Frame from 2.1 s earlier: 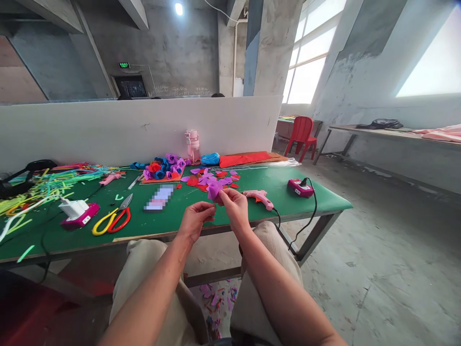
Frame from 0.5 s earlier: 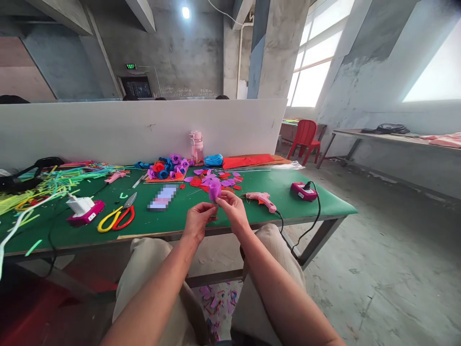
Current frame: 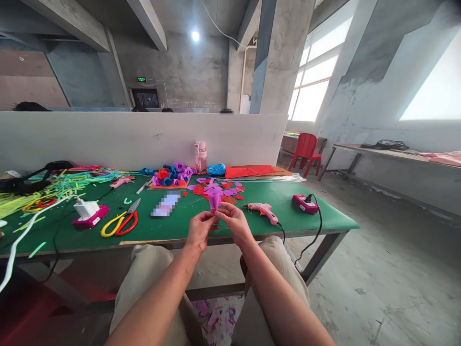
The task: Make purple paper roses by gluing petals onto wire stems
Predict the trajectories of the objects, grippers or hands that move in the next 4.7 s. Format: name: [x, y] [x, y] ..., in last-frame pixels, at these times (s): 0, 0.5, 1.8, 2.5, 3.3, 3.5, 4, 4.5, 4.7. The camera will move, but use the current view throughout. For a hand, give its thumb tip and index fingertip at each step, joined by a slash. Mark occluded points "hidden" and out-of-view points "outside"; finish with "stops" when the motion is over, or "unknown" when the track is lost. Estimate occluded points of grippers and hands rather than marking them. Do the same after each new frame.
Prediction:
purple paper rose on wire stem: [215, 200] [220, 198] [214, 201] [214, 202] [210, 203] [208, 202] [202, 200] [209, 203] [212, 205]
left hand: [221, 215]/[216, 216] [217, 213]/[216, 211] [213, 210]/[212, 209] [214, 210]/[212, 210] [214, 211]/[213, 207] [213, 210]/[210, 206] [208, 207]/[204, 205] [215, 212]/[214, 211] [215, 213]/[215, 211]
right hand: [216, 212]/[216, 204] [221, 208]/[221, 204] [216, 213]/[215, 208] [215, 214]/[215, 209] [212, 216]/[214, 211] [212, 215]/[212, 209] [209, 219]/[208, 213] [213, 215]/[213, 215] [218, 212]/[215, 209]

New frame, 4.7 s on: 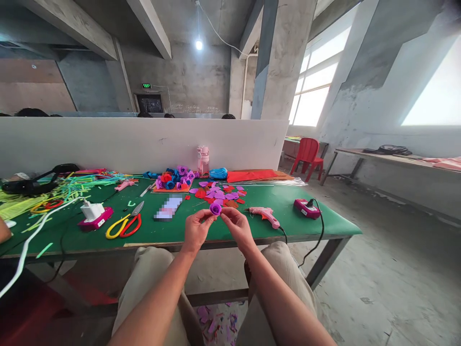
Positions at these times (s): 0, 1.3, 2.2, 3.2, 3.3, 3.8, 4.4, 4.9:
purple paper rose on wire stem: [215, 208] [205, 200] stops
pink hot glue gun: [264, 213] [264, 213] hidden [232, 202] stops
right hand: [220, 215]/[218, 212] [268, 197]/[264, 203] unknown

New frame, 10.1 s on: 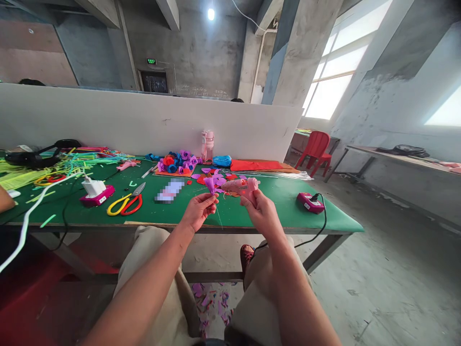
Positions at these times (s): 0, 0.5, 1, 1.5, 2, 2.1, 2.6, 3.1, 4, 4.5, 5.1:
purple paper rose on wire stem: [210, 185] [209, 184] [209, 184] [208, 184] [207, 183] [206, 183] [208, 184] [210, 184] [214, 181] [213, 180] [224, 152]
pink hot glue gun: [241, 187] [238, 189] [239, 188] [237, 190] [238, 190] [245, 189] [269, 197] [254, 196] [267, 200] stops
left hand: [217, 197]/[218, 196] [217, 197]/[218, 196] [217, 197]/[217, 195] [216, 197]/[216, 195] [215, 196]/[215, 195] [215, 196]/[215, 194] [216, 197]/[217, 195] [218, 199]/[220, 198] [217, 199]/[218, 199] [215, 199]/[216, 199] [226, 165]/[226, 168]
right hand: [242, 198]/[243, 199] [240, 199]/[243, 205] [239, 198]/[239, 203] [237, 199]/[237, 204] [239, 197]/[238, 201] [244, 195]/[242, 198] [264, 202]/[267, 204] [249, 195]/[254, 194] [216, 199]/[217, 188] [226, 197]/[229, 201] [232, 164]/[232, 170]

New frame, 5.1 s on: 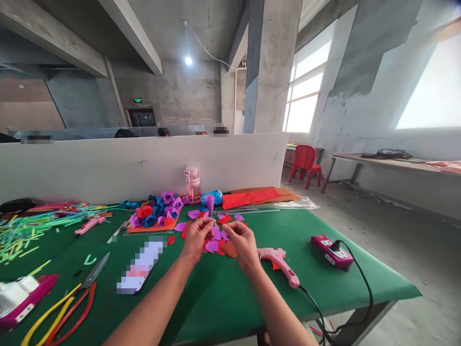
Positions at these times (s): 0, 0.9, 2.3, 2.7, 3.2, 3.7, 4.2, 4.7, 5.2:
purple paper rose on wire stem: [210, 204] [209, 224] [203, 232] [198, 227] [198, 223] [184, 219] [173, 216] [177, 215] [177, 218]
left hand: [215, 223]/[215, 224] [214, 244]/[215, 246] [208, 245]/[210, 246] [205, 242]/[206, 246] [205, 242]/[208, 245] [196, 237]/[197, 241] [185, 231]/[186, 235] [190, 233]/[192, 236] [191, 234]/[190, 239]
right hand: [222, 225]/[223, 230] [215, 239]/[212, 239] [203, 254]/[203, 255] [200, 255]/[201, 259] [201, 257]/[204, 262] [197, 266]/[204, 272] [193, 282]/[197, 286] [210, 250]/[214, 264] [198, 268]/[199, 276]

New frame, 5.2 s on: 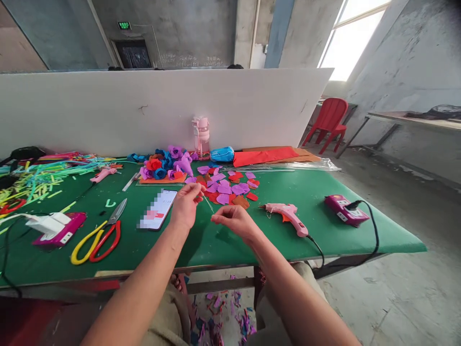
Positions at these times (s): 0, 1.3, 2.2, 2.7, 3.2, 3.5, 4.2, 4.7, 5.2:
purple paper rose on wire stem: [187, 168] [232, 179] [221, 170] [219, 169] [218, 169] [218, 169] [209, 164] [220, 167] [221, 166]
left hand: [203, 185]/[202, 190] [235, 204]/[234, 209] [227, 199]/[226, 201] [225, 197]/[224, 200] [225, 197]/[225, 200] [224, 198]/[223, 200] [216, 193]/[216, 195] [223, 197]/[223, 200] [225, 198]/[224, 201]
right hand: [211, 216]/[212, 222] [231, 194]/[229, 198] [241, 197]/[241, 198] [233, 194]/[231, 192] [233, 195]/[230, 195] [235, 194]/[232, 198] [218, 247]/[212, 249] [230, 196]/[224, 193] [228, 200]/[233, 204]

